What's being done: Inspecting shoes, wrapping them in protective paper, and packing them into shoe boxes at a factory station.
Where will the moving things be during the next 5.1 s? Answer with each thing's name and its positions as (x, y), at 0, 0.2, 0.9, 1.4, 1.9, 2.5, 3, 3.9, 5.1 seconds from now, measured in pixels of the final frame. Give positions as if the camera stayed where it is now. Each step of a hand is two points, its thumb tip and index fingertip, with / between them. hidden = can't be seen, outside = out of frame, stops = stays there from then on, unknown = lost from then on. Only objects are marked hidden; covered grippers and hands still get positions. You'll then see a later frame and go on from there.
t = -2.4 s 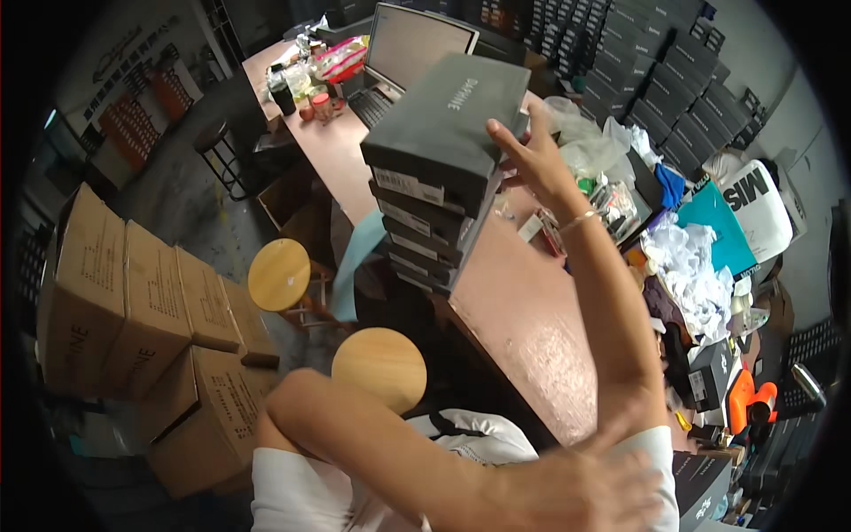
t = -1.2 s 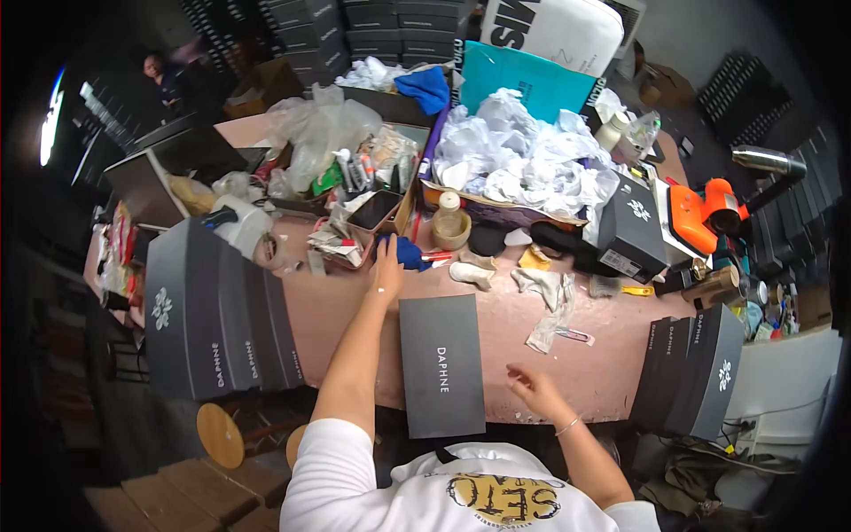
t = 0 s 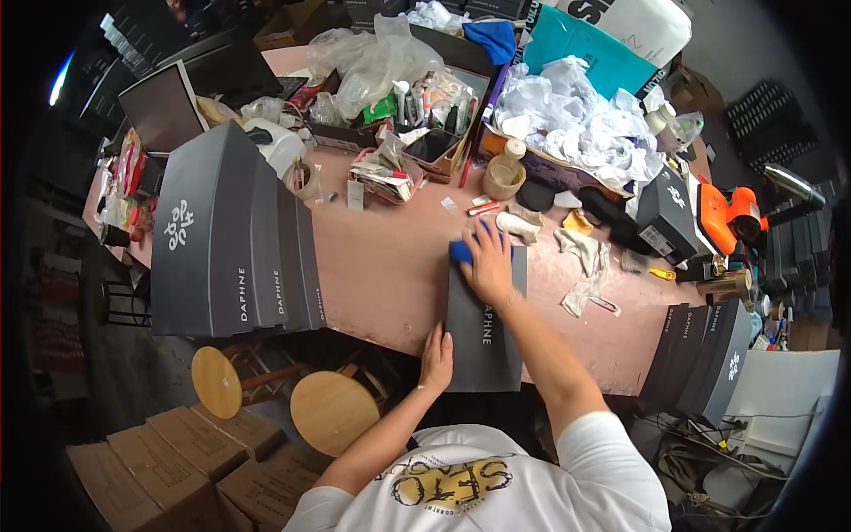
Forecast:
gray DAPHNE shoe box lid: (484, 319) (483, 320) (484, 316) (479, 319) (474, 337) (498, 311) (452, 316) (512, 310) (542, 306)
gray shoe box base: hidden hidden hidden hidden (488, 347) (508, 325) (477, 339) hidden (522, 374)
blue wiping cloth: (472, 250) (474, 377) (521, 290) (509, 389) (500, 315) (589, 290) (590, 347) (661, 309) (661, 309)
left hand: (447, 338)/(439, 327) (447, 338)/(440, 323) (444, 332)/(437, 319) (434, 359)/(424, 348) (459, 399)/(423, 356) (465, 376)/(450, 321) (438, 379)/(482, 371) (481, 334)/(465, 308) (489, 317)/(476, 301)
right hand: (466, 274)/(466, 242) (482, 388)/(466, 357) (509, 286)/(527, 258) (503, 371)/(503, 358) (499, 321)/(495, 292) (588, 275)/(583, 265) (560, 343)/(560, 318) (523, 334)/(524, 325) (567, 331)/(557, 333)

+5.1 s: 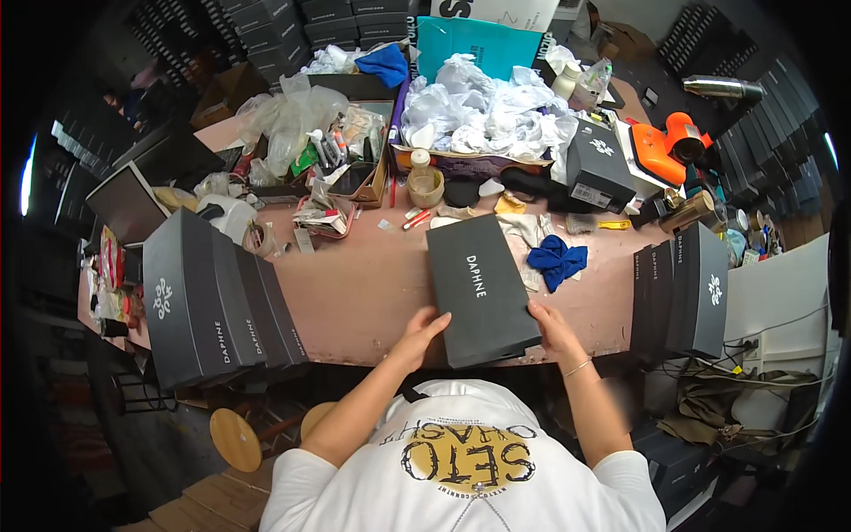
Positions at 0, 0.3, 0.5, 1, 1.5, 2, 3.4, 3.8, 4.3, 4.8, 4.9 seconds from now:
gray DAPHNE shoe box lid: (480, 290) (376, 315) (366, 312) stops
gray shoe box base: (489, 359) (478, 295) (482, 299) (478, 297) (481, 296) (479, 295) stops
white foam wrapping sheet: hidden (475, 279) (496, 275) (533, 272) (533, 272) (502, 280) (373, 306) (521, 293) (505, 289) (514, 273) (514, 273)
shoe in white wrapper: hidden hidden (499, 310) (492, 282) (568, 298) (589, 289) stops
shoe in white wrapper: hidden hidden (465, 285) (465, 285) (465, 285) hidden (459, 281) (479, 303) (473, 296) stops
left hand: (442, 313)/(433, 303) (368, 318)/(347, 295) (429, 330)/(421, 306) (481, 368)/(477, 347) (491, 342)/(495, 324) (454, 357)/(453, 339) (474, 324)/(475, 316) (483, 328)/(489, 316) (455, 317)/(441, 294) (448, 301)/(439, 293) (448, 305)/(432, 294)
right hand: (521, 309)/(515, 313) (456, 351)/(459, 310) (522, 310)/(530, 289) (480, 280)/(486, 248) (576, 293)/(591, 269) (499, 312)/(500, 307) (483, 291)/(482, 281) (566, 275)/(561, 262) (526, 302)/(532, 273) (511, 308)/(510, 290) (501, 308)/(511, 284)

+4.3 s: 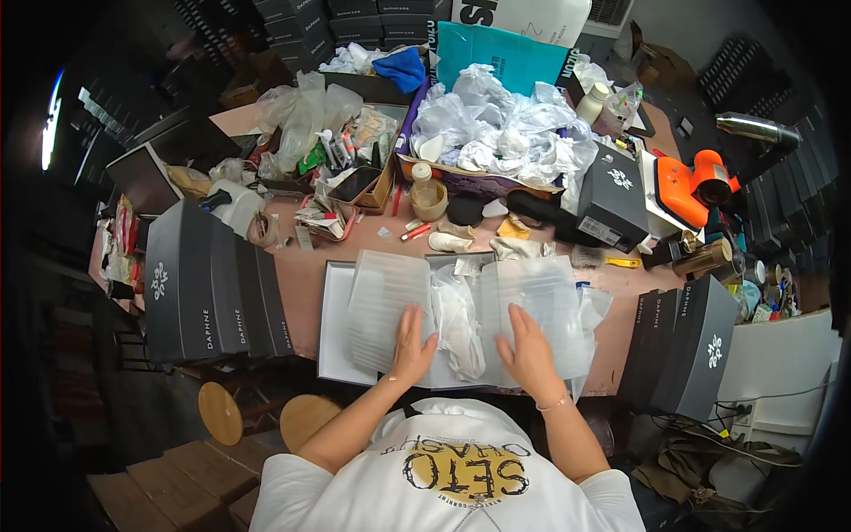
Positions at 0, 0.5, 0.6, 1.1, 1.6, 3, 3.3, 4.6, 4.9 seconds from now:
white foam wrapping sheet: (492, 317) (510, 304) stops
left hand: (439, 335)/(428, 311) (435, 318)/(431, 307) (436, 321)/(424, 307) (410, 300)/(401, 283) (395, 194)/(387, 175) (390, 184)/(384, 184) (402, 159)/(396, 165) (370, 140)/(366, 142) (400, 162)/(397, 165)
right hand: (510, 333)/(521, 305) (499, 334)/(501, 316) (490, 332)/(504, 309) (453, 303)/(452, 279) (449, 309)/(449, 288) stops

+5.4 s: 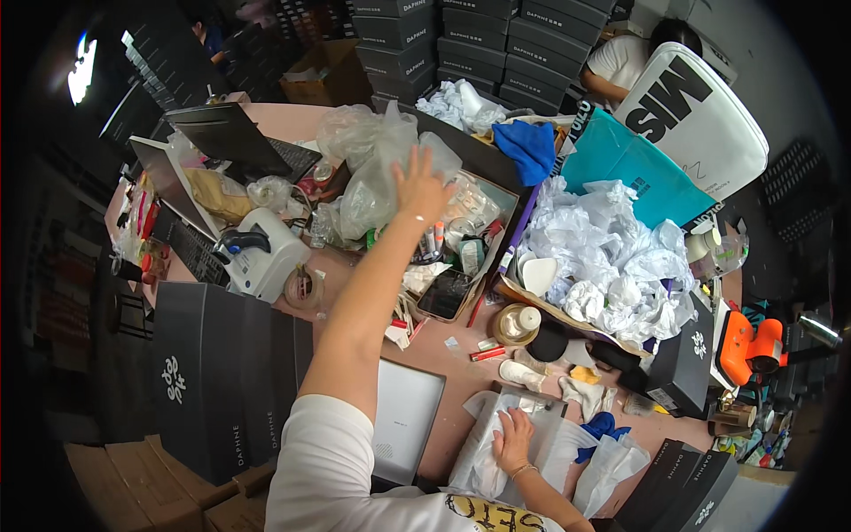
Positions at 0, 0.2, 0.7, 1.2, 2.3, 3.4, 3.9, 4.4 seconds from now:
shoe in white wrapper: (492, 455) (490, 457) (488, 452) (484, 453) (510, 453) stops
large clear plastic bag: (379, 166) (377, 147) (368, 156) (385, 159) stops
dark shoe box with white logo and sticker: (682, 358) (682, 358) (682, 358) (682, 358) (682, 358) (710, 392) (678, 356) (681, 355)
left hand: (445, 188)/(438, 175) (383, 175)/(379, 173) (373, 200)/(366, 197) (515, 262)/(526, 228) (540, 267)/(547, 237) (615, 412)/(633, 399) (633, 365)/(650, 349) (601, 297)/(615, 272)
right hand: (494, 434)/(501, 415) (493, 436)/(500, 416) (490, 436)/(496, 416) (487, 431)/(494, 412) (626, 424)/(654, 414) (688, 459)/(682, 435) (684, 399)/(688, 396) (675, 395)/(690, 386)

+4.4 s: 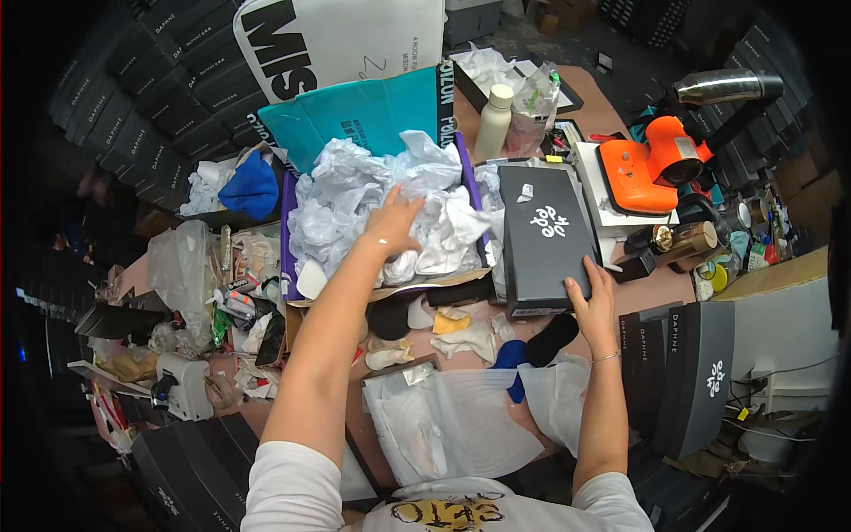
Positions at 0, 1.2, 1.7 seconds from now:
left hand: (414, 243)/(415, 209) (334, 213)/(308, 197) (414, 244)/(405, 230)
right hand: (569, 281)/(588, 258) (433, 258)/(441, 248) (431, 257)/(438, 248)

